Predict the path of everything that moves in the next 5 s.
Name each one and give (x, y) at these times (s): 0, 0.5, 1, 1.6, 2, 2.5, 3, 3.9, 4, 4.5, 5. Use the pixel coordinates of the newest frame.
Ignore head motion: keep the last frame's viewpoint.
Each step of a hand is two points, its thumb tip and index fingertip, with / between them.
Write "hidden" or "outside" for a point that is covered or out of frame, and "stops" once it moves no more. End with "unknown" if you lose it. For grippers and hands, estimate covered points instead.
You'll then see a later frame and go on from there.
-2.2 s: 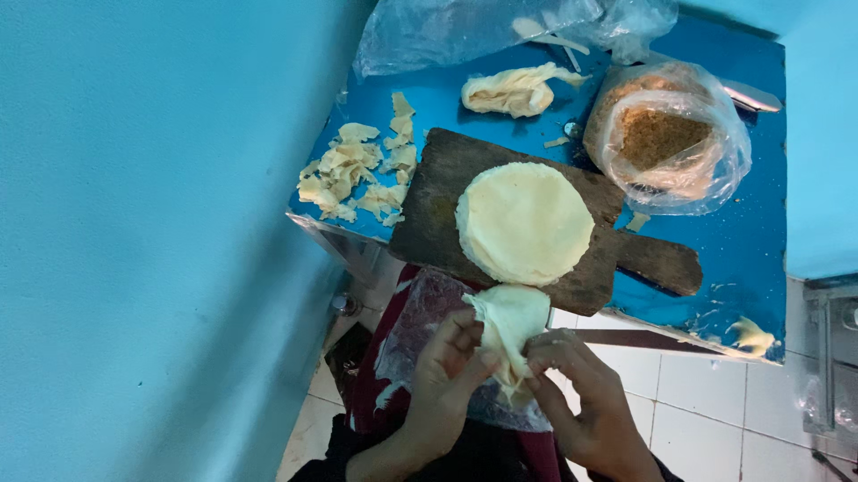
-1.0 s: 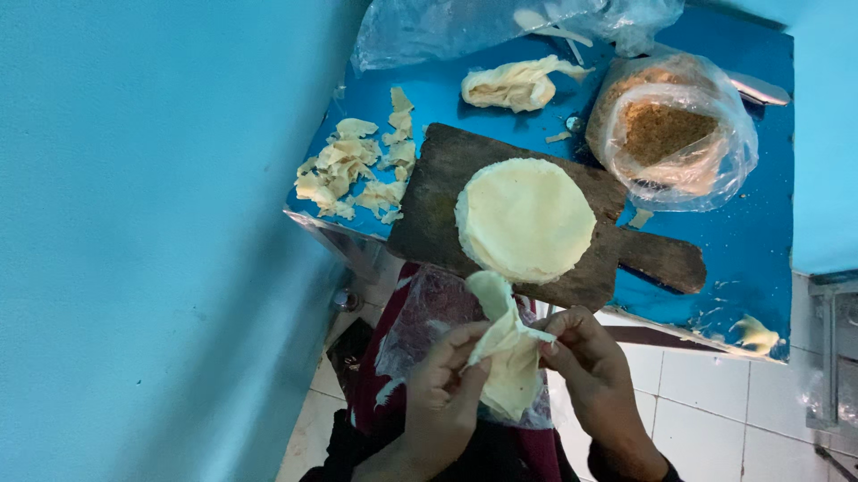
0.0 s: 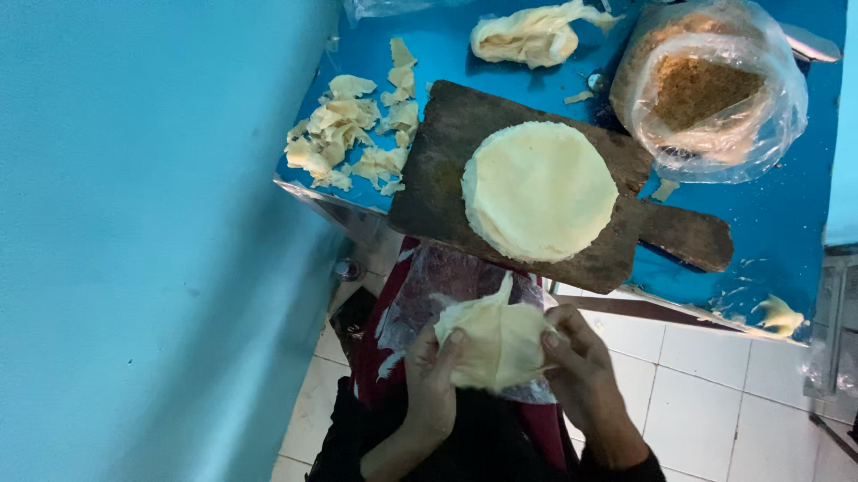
thin pale pastry wrapper bunch: (493, 341) (491, 348) (475, 336) (431, 230) (430, 214) (355, 231) (492, 314) (525, 309) (524, 302) (529, 332) (495, 309)
round pale pastry wrapper: hidden (558, 352) (567, 362) (536, 193) stops
left hand: (457, 339)/(467, 328) (452, 336)/(469, 323) (503, 367)/(498, 289) (495, 172)/(488, 164) (495, 151)/(485, 136) (480, 235)/(486, 210) (504, 297)/(511, 258) (498, 316)/(528, 316) (524, 321)/(533, 320) (501, 315)/(512, 302) (447, 302)/(461, 287)
right hand: (543, 340)/(545, 329) (590, 327)/(595, 324) (583, 352)/(589, 342) (571, 166)/(574, 151) (580, 145)/(578, 132) (558, 246)/(551, 230) (567, 291)/(571, 279) (542, 341)/(539, 328) (544, 344)/(541, 329) (548, 315)/(559, 295) (599, 290)/(601, 284)

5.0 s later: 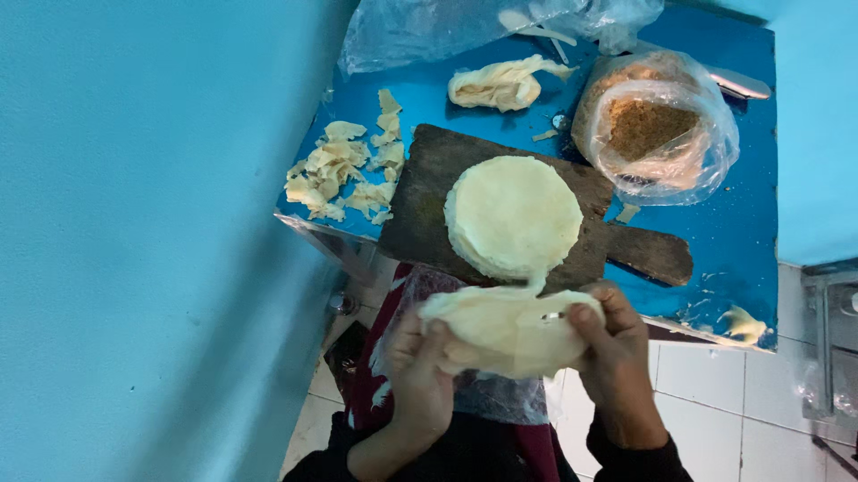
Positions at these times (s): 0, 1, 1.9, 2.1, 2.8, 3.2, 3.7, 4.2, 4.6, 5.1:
thin pale pastry wrapper bunch: (483, 328) (417, 378) (433, 241) (428, 240) (368, 225) (374, 229) (501, 325) (505, 336) (500, 320) (499, 336)
round pale pastry wrapper: (543, 332) (535, 298) (515, 215) stops
left hand: (436, 321)/(450, 307) (481, 304)/(488, 302) (491, 177)/(483, 171) (484, 169)/(481, 163) (459, 243)/(467, 241) (466, 258)/(472, 243) (497, 329)/(500, 300) (476, 326)/(504, 319) (502, 365)/(499, 317) (488, 361)/(494, 314)
right hand: (579, 306)/(581, 301) (563, 279)/(555, 278) (545, 185)/(542, 185) (551, 184)/(550, 179) (557, 261)/(553, 248) (542, 276)/(541, 255) (547, 314)/(545, 299) (518, 365)/(531, 340) (512, 364)/(508, 348) (510, 360)/(510, 346)

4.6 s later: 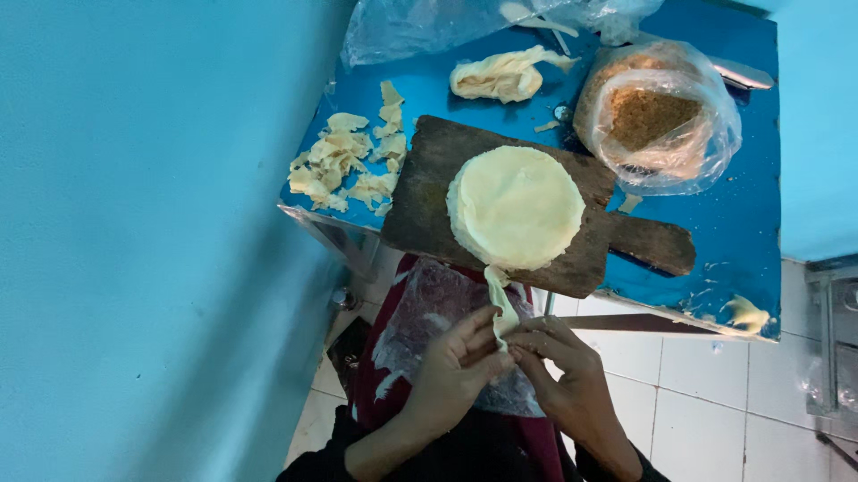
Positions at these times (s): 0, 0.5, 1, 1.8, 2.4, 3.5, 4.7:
thin pale pastry wrapper bunch: (503, 311) (502, 327) (491, 336) (491, 337) (482, 339) (559, 336) (580, 354)
round pale pastry wrapper: hidden hidden hidden hidden hidden (427, 333) (506, 311)
left hand: (505, 355)/(501, 308) (490, 351)/(496, 305) (492, 349)/(501, 338) (477, 343)/(475, 329) (456, 339)/(465, 332) (379, 326)/(383, 311) (485, 306)/(490, 297)
right hand: (515, 355)/(510, 339) (513, 351)/(512, 337) (516, 358)/(520, 346) (516, 352)/(515, 329) (515, 342)/(512, 331) (622, 327)/(595, 302) (550, 320)/(546, 308)

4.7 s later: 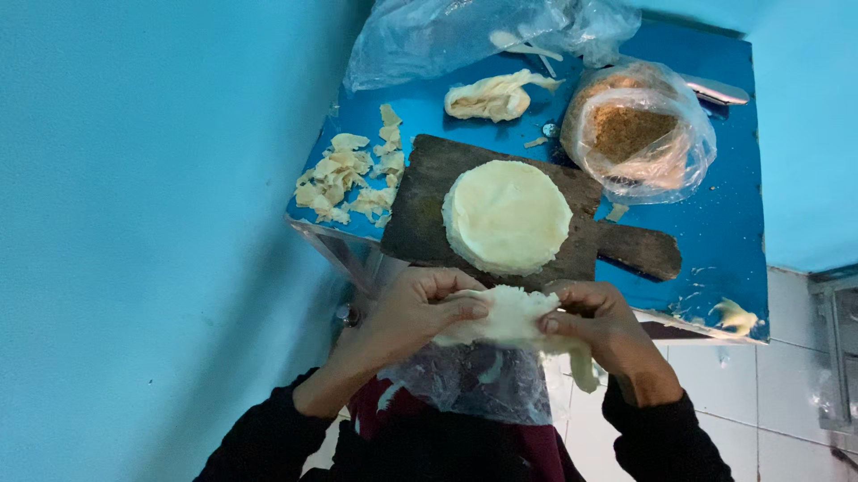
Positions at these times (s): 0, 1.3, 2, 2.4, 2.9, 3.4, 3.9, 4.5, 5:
thin pale pastry wrapper bunch: (576, 359) hidden hidden (580, 314) (528, 304) (516, 326) (520, 327) (528, 306) (507, 304)
round pale pastry wrapper: (503, 317) (510, 214) stops
left hand: (481, 311)/(487, 303) (461, 246)/(476, 239) (471, 250)/(479, 247) (521, 311)/(525, 260) (511, 307)/(519, 313) (506, 299)/(518, 308) (516, 320)/(517, 321) (506, 328)/(507, 329) (518, 346)/(515, 340)
right hand: (546, 326)/(543, 315) (553, 250)/(547, 240) (554, 269)/(551, 254) (577, 281)/(568, 252) (567, 302)/(558, 288) (555, 314)/(554, 285) (566, 303)/(564, 293) (550, 325)/(551, 299) (527, 345)/(536, 334)

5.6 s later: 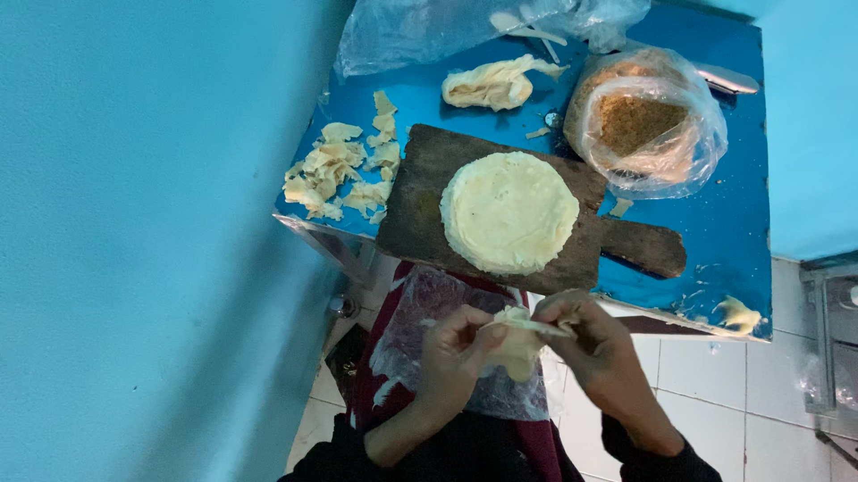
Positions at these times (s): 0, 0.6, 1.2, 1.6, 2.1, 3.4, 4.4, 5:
thin pale pastry wrapper bunch: (517, 340) (509, 341) (511, 323) (508, 345) (516, 339) (512, 349) (509, 334) (509, 343)
left hand: (501, 330)/(503, 331) (500, 339)/(500, 326) (509, 345)/(501, 325) (498, 332)/(499, 322) (511, 336)/(505, 327) (496, 334)/(492, 327) (494, 335)/(491, 339) (499, 344)/(495, 336)
right hand: (546, 337)/(546, 321) (532, 334)/(536, 323) (535, 334)/(533, 327) (529, 345)/(530, 333) (536, 341)/(533, 333) (525, 364)/(521, 348) (538, 340)/(538, 325) (534, 349)/(531, 340)

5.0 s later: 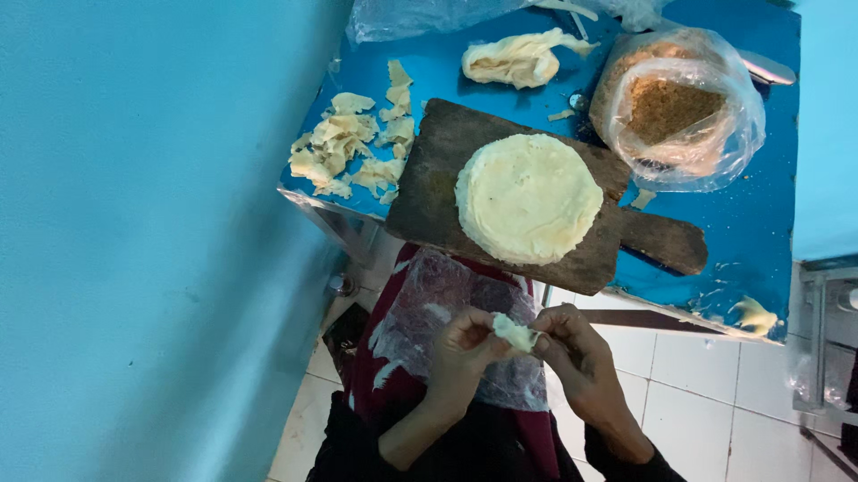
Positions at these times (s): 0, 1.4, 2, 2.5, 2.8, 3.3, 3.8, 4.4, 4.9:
thin pale pastry wrapper bunch: (513, 333) (513, 338) (468, 337) (434, 326) (404, 316) (432, 266) hidden hidden hidden
torn pale pastry wrapper: hidden hidden (555, 322) (535, 284) (531, 246) (528, 209) (537, 206) (540, 208) (550, 206)
left hand: (504, 334)/(500, 326) (482, 328)/(481, 317) (457, 308)/(463, 305) (488, 290)/(487, 283) (483, 223)/(478, 218) (507, 169)/(504, 141) (515, 292)/(492, 256) (491, 275)/(494, 260) (496, 274)/(505, 251)
right hand: (539, 340)/(536, 331) (537, 346)/(531, 327) (590, 317)/(581, 310) (559, 289)/(551, 272) (560, 237)/(555, 227) (566, 195)/(575, 178) (594, 187)/(594, 173) (545, 169)/(556, 156) (568, 152)/(573, 150)

